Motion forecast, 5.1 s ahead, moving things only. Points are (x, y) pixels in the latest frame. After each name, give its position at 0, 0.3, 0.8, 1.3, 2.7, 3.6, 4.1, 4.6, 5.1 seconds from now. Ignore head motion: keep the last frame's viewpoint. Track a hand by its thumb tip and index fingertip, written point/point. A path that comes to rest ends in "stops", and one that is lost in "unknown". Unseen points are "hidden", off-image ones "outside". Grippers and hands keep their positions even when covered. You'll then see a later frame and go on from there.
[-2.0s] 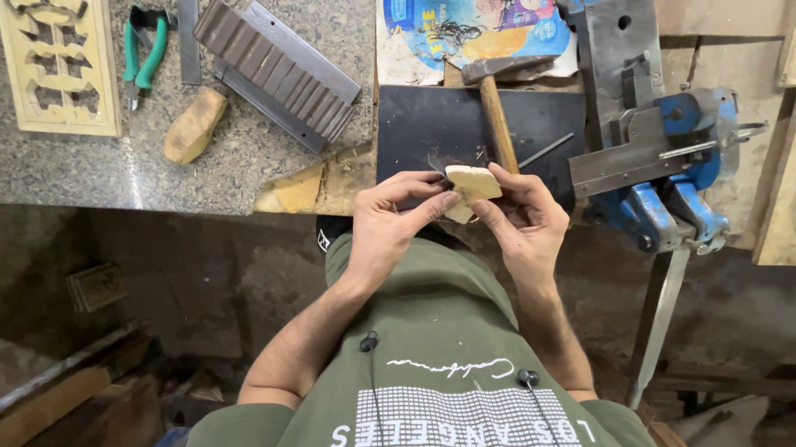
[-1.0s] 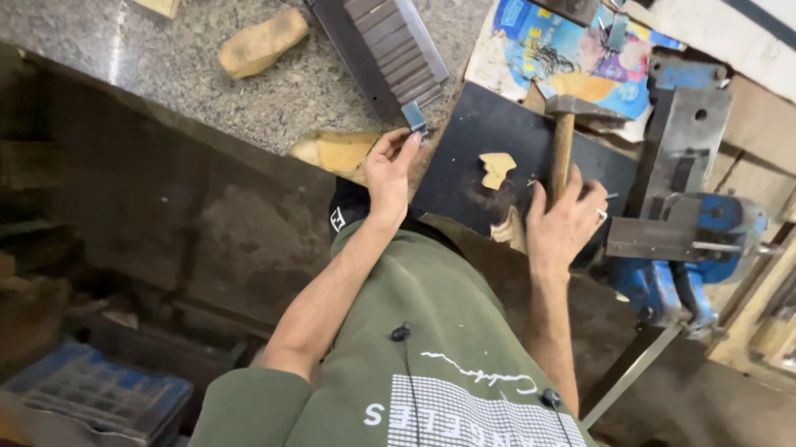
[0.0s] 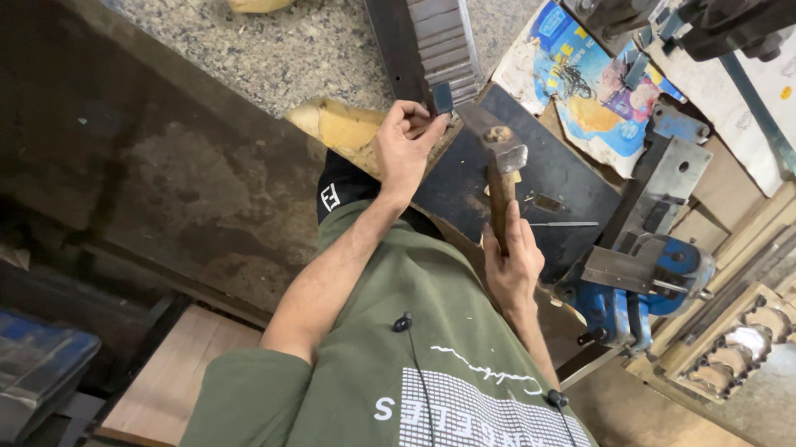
bent steel strip: (440, 99) (440, 98) (442, 102) (441, 101) (466, 166) (510, 196) (536, 214) (548, 234) (564, 271)
flat wooden template piece: (507, 181) (507, 181) (507, 181) (507, 181) (507, 181) (525, 214) (569, 245) (590, 260) (582, 273)
wooden-handled hammer: (500, 192) (512, 199) (499, 187) (511, 214) (546, 185) stops
left hand: (444, 120)/(428, 117) (443, 118)/(426, 116) (446, 118)/(429, 116) (442, 119)/(425, 118) (474, 182)/(469, 163) (507, 210)/(509, 199) (532, 240)/(533, 230) (537, 260)/(542, 248) (550, 259)/(571, 252)
right hand: (488, 233)/(516, 201) (495, 234)/(523, 213) (488, 230)/(514, 199) (490, 242)/(522, 221) (505, 203)/(523, 184) (524, 227)/(542, 208) (532, 260)/(603, 237) (560, 261)/(625, 249) (551, 278)/(609, 255)

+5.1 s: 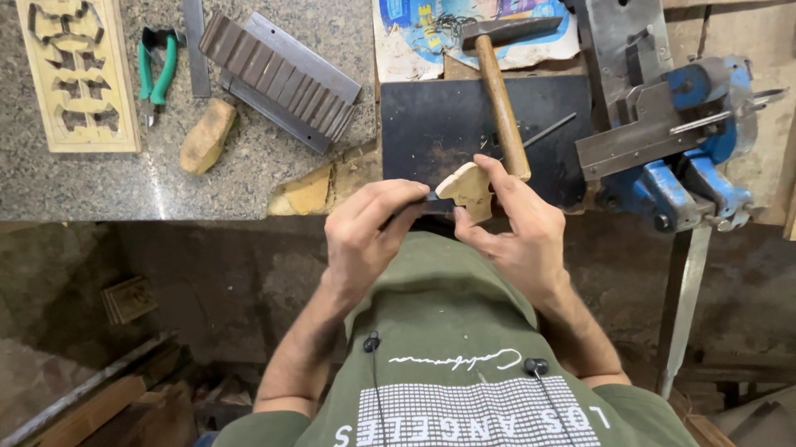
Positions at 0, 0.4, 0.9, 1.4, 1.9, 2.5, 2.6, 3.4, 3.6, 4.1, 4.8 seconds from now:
bent steel strip: (438, 202) (445, 215) (429, 185) (502, 143) (681, 69) (669, 80) (666, 74) (644, 79) (632, 73) (639, 73) (669, 82)
flat wooden template piece: (466, 190) (468, 198) (454, 179) (480, 179) (480, 179) (480, 179) (480, 179) (480, 179) (480, 179) hidden hidden
long steel bender lever: (685, 304) (685, 304) (685, 304) (685, 304) (683, 351) (653, 331) (649, 323) (642, 337) (641, 322) (640, 326) (644, 339)
left hand: (422, 201)/(419, 186) (405, 227)/(430, 206) (414, 191)/(423, 179) (508, 143)/(519, 126) (664, 75)/(674, 60) (649, 83)/(662, 72) (650, 81)/(663, 67) (640, 78)/(644, 67) (633, 81)/(638, 67) (641, 81)/(649, 69) (677, 81)/(684, 66)
right hand: (459, 209)/(480, 153) (461, 218)/(481, 161) (444, 190)/(459, 149) (679, 292)/(746, 291) (688, 431)/(706, 440) (651, 378)/(661, 387) (650, 374)/(659, 387) (648, 384)/(652, 384) (651, 383)/(656, 384) (648, 393)/(659, 392) (646, 389)/(657, 384)

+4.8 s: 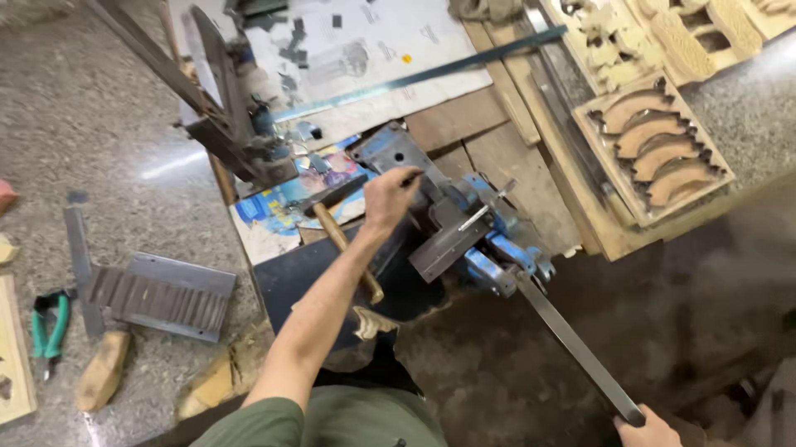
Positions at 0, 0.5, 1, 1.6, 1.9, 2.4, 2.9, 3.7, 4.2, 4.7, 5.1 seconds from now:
bent steel strip: (412, 178) (363, 266) (316, 307) (284, 315) (256, 326) (220, 335) (211, 328) (241, 301) (300, 247) (400, 173) (399, 174)
flat wooden template piece: hidden hidden hidden hidden hidden (290, 310) (263, 327) (283, 300) (286, 298) stops
long steel bender lever: (581, 351) (556, 339) (556, 339) (556, 339) (556, 339) (556, 339) (556, 339) (556, 339) (556, 339) (577, 355) (584, 356)
left hand: (416, 175)/(413, 166) (373, 268)/(362, 254) (283, 323)/(275, 300) (254, 333)/(246, 304) (247, 332)/(240, 306) (217, 344)/(207, 319) (216, 352)/(209, 321) (244, 316)/(246, 303) (298, 260)/(294, 249) (403, 178)/(399, 165) (402, 179)/(396, 171)
right hand: (605, 399)/(616, 389) (483, 296)/(507, 257) (349, 303)/(338, 309) (311, 305)/(310, 307) (273, 345)/(262, 340) (281, 317)/(289, 296) (258, 334)/(255, 306) (285, 301)/(284, 285) (471, 295)/(483, 277) (600, 402)/(616, 402) (630, 414)/(647, 418)

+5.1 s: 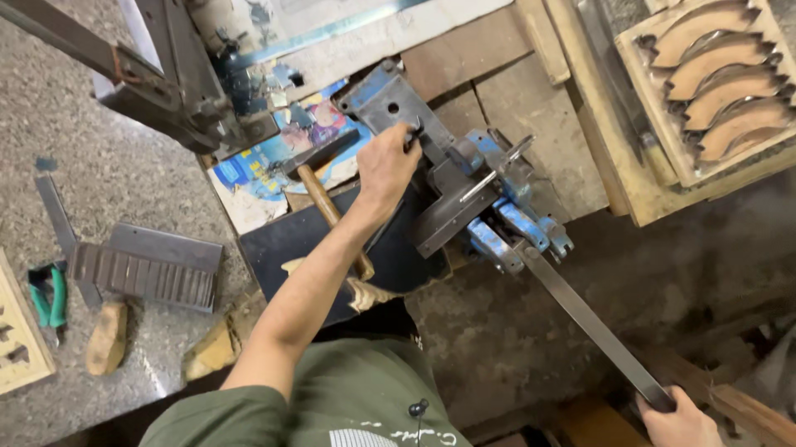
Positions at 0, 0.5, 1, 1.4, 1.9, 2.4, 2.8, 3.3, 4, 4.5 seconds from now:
bent steel strip: (412, 135) (411, 144) (399, 145) (405, 142) hidden hidden hidden hidden hidden (394, 175)
long steel bender lever: (597, 329) (572, 317) (566, 310) (582, 322) (563, 311) (581, 318) (570, 305) (594, 324) (592, 320) (574, 320)
left hand: (414, 142)/(408, 132) (411, 149)/(408, 135) (412, 151)/(407, 131) (406, 145)/(404, 131) (394, 144)/(401, 134) (390, 137)/(400, 135) (390, 138)/(402, 135) (389, 136)/(396, 136) (382, 138)/(391, 131) (381, 192)/(387, 182)
right hand: (637, 391)/(653, 395) (597, 366)/(614, 370) (601, 368)/(619, 365) (606, 375)/(621, 369) (593, 371)/(608, 361) (604, 369)/(626, 356) (588, 366)/(601, 353) (616, 393)/(634, 383) (620, 395)/(638, 385) (578, 362)/(598, 353)

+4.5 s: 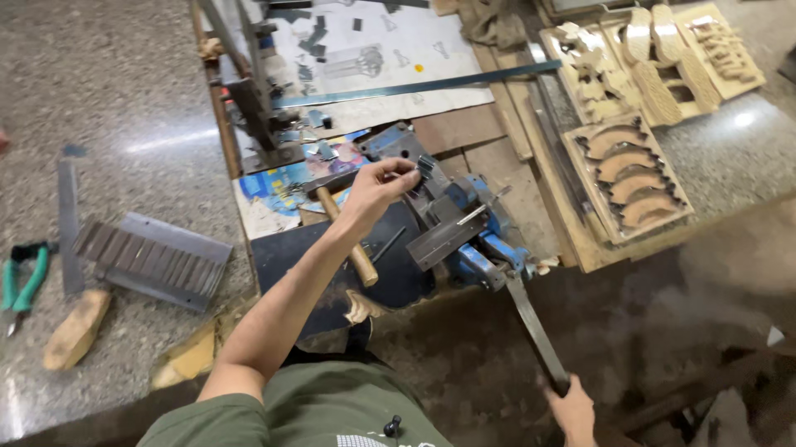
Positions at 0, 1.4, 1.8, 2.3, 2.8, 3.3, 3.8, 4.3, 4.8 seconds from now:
bent steel strip: (423, 168) (292, 264) (293, 268) (278, 275) (274, 273) (271, 276) (274, 285) (273, 287) (276, 292)
flat wooden template piece: hidden (338, 259) (345, 261) (340, 270) (344, 267) (352, 267) (363, 277) (358, 283) (353, 285)
long steel bender lever: (539, 333) (561, 310) stops
left hand: (413, 178)/(415, 175) (286, 270)/(282, 244) (294, 282)/(281, 245) (282, 289)/(266, 252) (280, 285)/(260, 249) (278, 285)/(254, 253) (281, 294)/(258, 273) (281, 299)/(258, 274) (274, 303)/(255, 269)
right hand: (544, 379)/(560, 373) (335, 257)/(338, 239) (337, 266)/(348, 247) (325, 276)/(344, 257) (337, 279)/(347, 246) (343, 297)/(348, 245) (354, 295)/(364, 259) (350, 304)/(360, 264) (334, 302)/(347, 262)

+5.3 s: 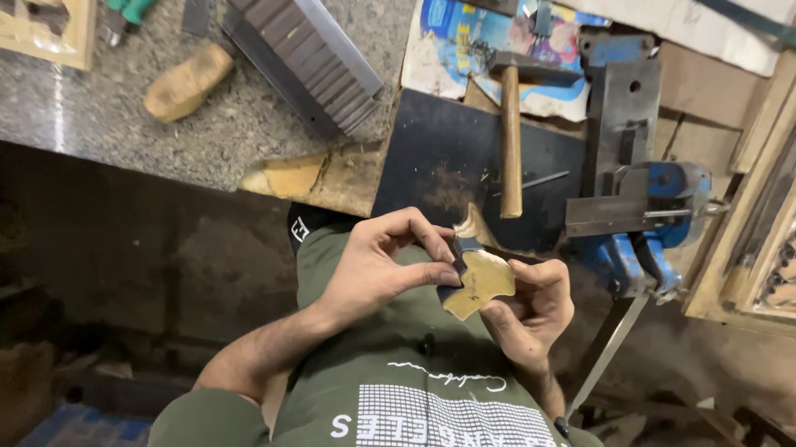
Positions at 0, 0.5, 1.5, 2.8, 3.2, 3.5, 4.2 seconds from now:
bent steel strip: (456, 262) (444, 245) (367, 129) (370, 129) (362, 127) (369, 135) (365, 135)
flat wooden template piece: (479, 282) (463, 263) (419, 175) stops
wooden-handled hammer: (511, 127) (511, 127) (525, 111) (469, 184) (452, 176) stops
left hand: (453, 276)/(441, 256) (436, 261)/(437, 238) (372, 137)/(353, 137) (375, 141)/(356, 137) (374, 143)/(356, 136) (380, 144)/(362, 137) (375, 141)/(356, 132)
right hand: (492, 305)/(519, 269) (477, 286)/(501, 253) (494, 167)/(519, 137) (456, 233)/(464, 209) (454, 231)/(462, 203) stops

